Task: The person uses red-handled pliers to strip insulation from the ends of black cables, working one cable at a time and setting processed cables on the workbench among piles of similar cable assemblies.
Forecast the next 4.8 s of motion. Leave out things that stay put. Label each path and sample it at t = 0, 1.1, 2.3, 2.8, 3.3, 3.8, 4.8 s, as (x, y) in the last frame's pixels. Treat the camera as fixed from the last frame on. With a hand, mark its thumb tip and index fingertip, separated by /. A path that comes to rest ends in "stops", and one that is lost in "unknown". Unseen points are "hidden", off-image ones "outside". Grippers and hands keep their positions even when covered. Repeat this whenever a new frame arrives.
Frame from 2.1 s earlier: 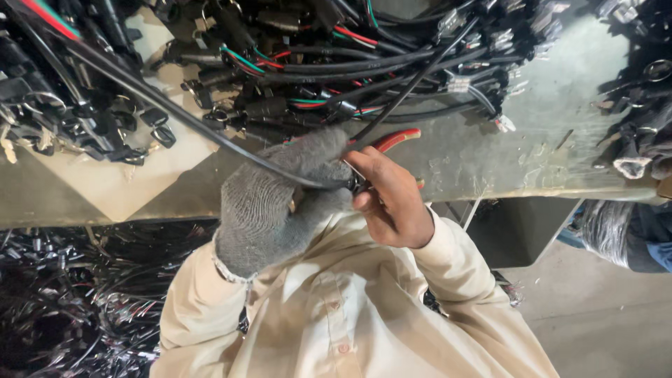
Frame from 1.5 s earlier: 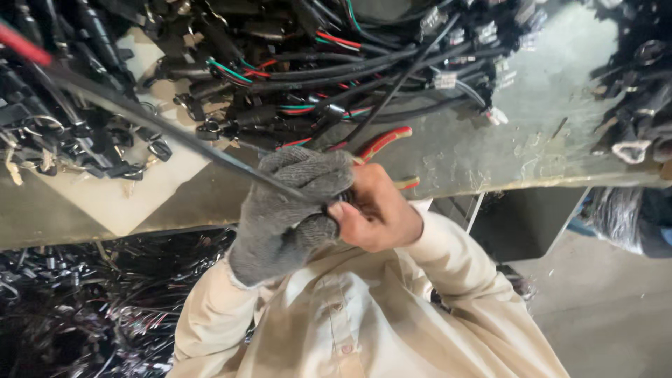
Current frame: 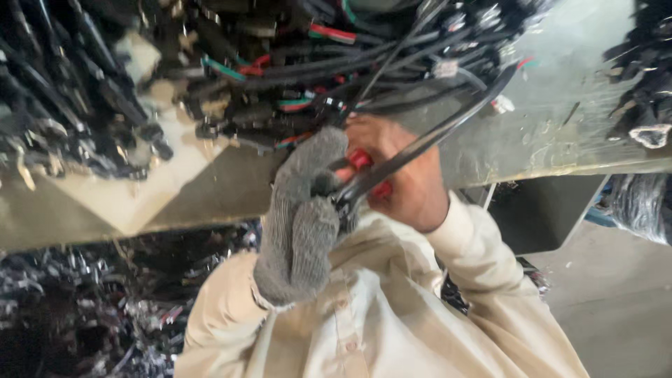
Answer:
red-handled pliers: (362, 173) (361, 177) (407, 130) (426, 124) (433, 119) stops
black cable with key switch: (394, 165) (367, 128) hidden hidden hidden hidden hidden
black cable with key switch: (368, 89) (368, 89) (368, 89) (352, 130) (372, 159) (340, 298) (306, 207)
left hand: (345, 208)/(334, 158) (320, 182)/(304, 144) (139, 154)/(53, 98) (314, 165)/(301, 156) (347, 231)/(341, 206) (285, 195)/(281, 167) (331, 210)/(346, 202)
right hand: (342, 174)/(360, 146) (356, 186)/(363, 159) (360, 143)/(415, 117) (394, 140)/(438, 125) (385, 175)/(352, 201) (337, 276)/(335, 256) (559, 91)/(518, 37)

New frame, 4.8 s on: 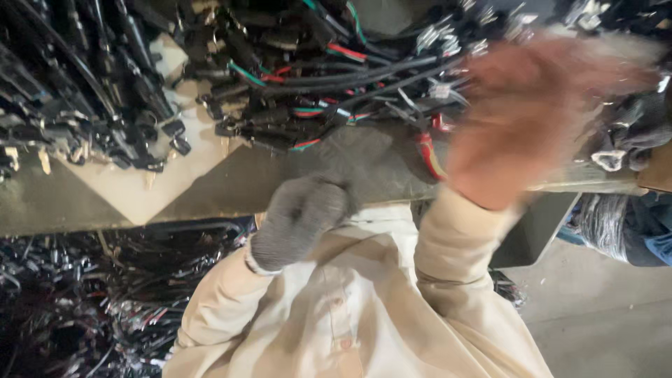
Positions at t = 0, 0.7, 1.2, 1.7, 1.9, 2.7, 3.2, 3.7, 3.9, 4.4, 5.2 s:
red-handled pliers: (430, 132) (430, 132) (430, 132) (430, 132) (430, 132) (443, 151) (379, 159) (358, 133) stops
black cable with key switch: (334, 194) (247, 171) (281, 112) (293, 183) (251, 214) (350, 114) (357, 120) (384, 149) (374, 144) (373, 139) (382, 137)
left hand: (345, 204)/(356, 199) (339, 184)/(318, 154) (340, 167)/(336, 133) (336, 219)/(348, 189) (334, 237)/(340, 216) (319, 174)/(322, 141) (328, 195)/(333, 158) (319, 190)/(323, 153) (319, 184)/(322, 148) (319, 185)/(322, 147) (310, 179)/(319, 145)
right hand: (531, 119)/(503, 77) (355, 183)/(345, 150) (348, 171)/(336, 164) (337, 216)/(322, 213) (343, 236)/(314, 216) (426, 156)/(451, 125) (370, 173)/(378, 139) (356, 172)/(353, 156) (342, 174)/(340, 160) (334, 165)/(340, 157) (352, 158)/(348, 159)

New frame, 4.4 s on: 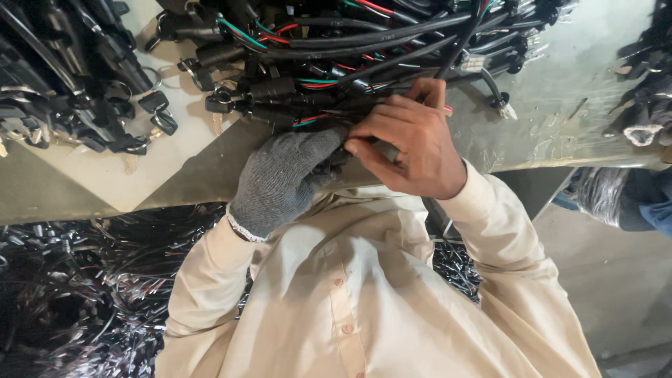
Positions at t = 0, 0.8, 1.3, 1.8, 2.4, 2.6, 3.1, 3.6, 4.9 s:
red-handled pliers: (372, 113) (372, 113) (372, 113) (372, 113) (386, 126) (447, 125) (357, 158) (356, 159) (347, 176)
black cable with key switch: (399, 121) (410, 117) (395, 119) (398, 116) (379, 110) (379, 104) (398, 135) (354, 110) (413, 181)
left hand: (331, 170)/(336, 127) (320, 162)/(331, 124) (322, 160)/(325, 122) (330, 163)/(324, 126) (305, 166)/(309, 147) (309, 170)/(310, 147) (319, 188)/(313, 157) (311, 185)/(303, 148) (343, 244)/(350, 169)
right hand: (350, 148)/(357, 140) (370, 140)/(368, 142) (349, 150)/(347, 128) (358, 154)/(343, 142) (370, 147)/(404, 113) (423, 142)/(420, 114) (345, 154)/(346, 128) (344, 165)/(339, 139) (306, 178)/(335, 165)

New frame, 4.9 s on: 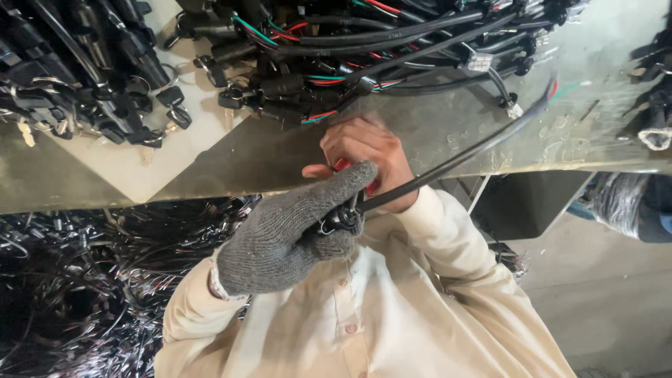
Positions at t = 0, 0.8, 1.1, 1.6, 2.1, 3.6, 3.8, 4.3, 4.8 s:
red-handled pliers: (355, 175) (434, 121) stops
black cable with key switch: (336, 21) (336, 21) (351, 26) (408, 82) (398, 197) (367, 122) (254, 94) (274, 149) (267, 144)
left hand: (349, 243)/(357, 168) (112, 90)/outside (292, 96)/(249, 11) (376, 175)/(379, 136) (360, 151)/(376, 109) (372, 183)/(393, 176) (369, 121)/(374, 101) (387, 133)/(383, 99) (390, 130)/(377, 98)
right hand: (315, 179)/(344, 166) (368, 80)/(379, 44) (404, 42)/(414, 21) (444, 88)/(440, 71) (399, 223)/(381, 203) (462, 112)/(415, 94) (371, 168)/(378, 132) (384, 143)/(416, 76) (406, 138)/(396, 85)

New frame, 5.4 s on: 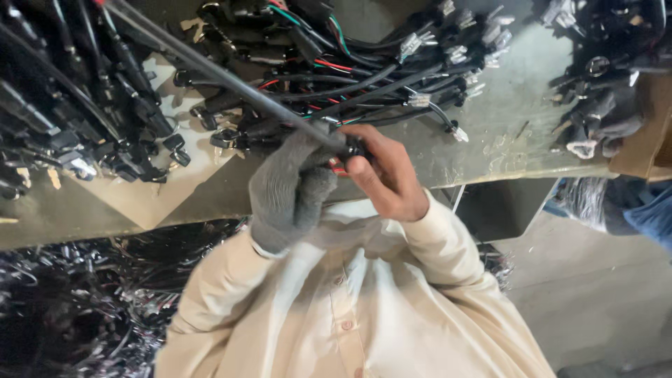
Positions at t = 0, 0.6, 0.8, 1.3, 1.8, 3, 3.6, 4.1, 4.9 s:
red-handled pliers: (337, 166) (337, 166) (337, 166) (342, 166) (403, 161) (358, 174) (363, 177) (340, 150) (371, 115)
black cable with key switch: (262, 103) (295, 186) (305, 194) (244, 100) (366, 126) (363, 131) (377, 133) (287, 105) hidden
left hand: (332, 166)/(317, 137) (338, 218)/(344, 193) (332, 211)/(333, 194) (277, 172)/(274, 144) (324, 186)/(318, 147) (321, 179)/(305, 143) (343, 199)/(335, 145) (253, 162)/(231, 125) (316, 162)/(301, 118)
right hand: (346, 165)/(334, 144) (341, 206)/(314, 190) (333, 212)/(307, 174) (324, 210)/(337, 158) (363, 176)/(363, 158) (342, 176)/(360, 157) (336, 175)/(354, 160) (328, 161)/(345, 129) (362, 104)/(358, 94)

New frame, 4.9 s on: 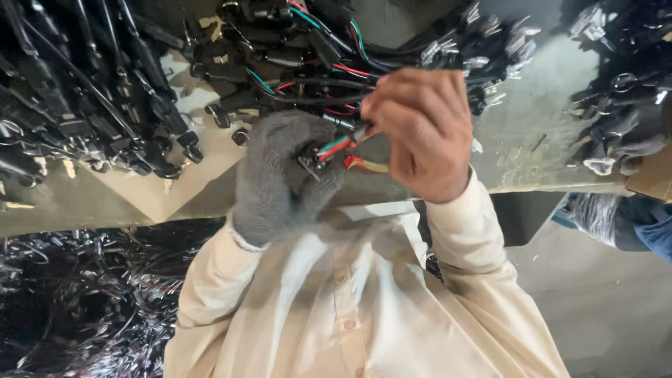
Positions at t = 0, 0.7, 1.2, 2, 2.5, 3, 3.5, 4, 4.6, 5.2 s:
red-handled pliers: (357, 158) (357, 158) (357, 158) (357, 158) (357, 158) (357, 158) (357, 158) (357, 158) (357, 158) (384, 168)
black cable with key switch: (362, 133) (321, 215) (280, 178) (325, 99) (278, 197) (268, 158) (286, 98) (285, 115) (288, 96) (325, 113)
left hand: (329, 171)/(318, 127) (374, 175)/(386, 145) (326, 188)/(330, 155) (324, 154)/(341, 133) (349, 181)/(339, 154) (365, 180)/(344, 121) (348, 167)/(342, 132) (348, 189)/(357, 153) (325, 174)/(336, 146) (308, 167)/(302, 134)
right hand: (381, 116)/(378, 108) (360, 230)/(338, 217) (345, 209)/(365, 187) (395, 121)/(404, 73) (361, 166)/(371, 123) (367, 179)/(358, 135) (356, 164)/(347, 137) (349, 173)/(337, 168) (340, 171)/(347, 138) (379, 187)/(399, 144)

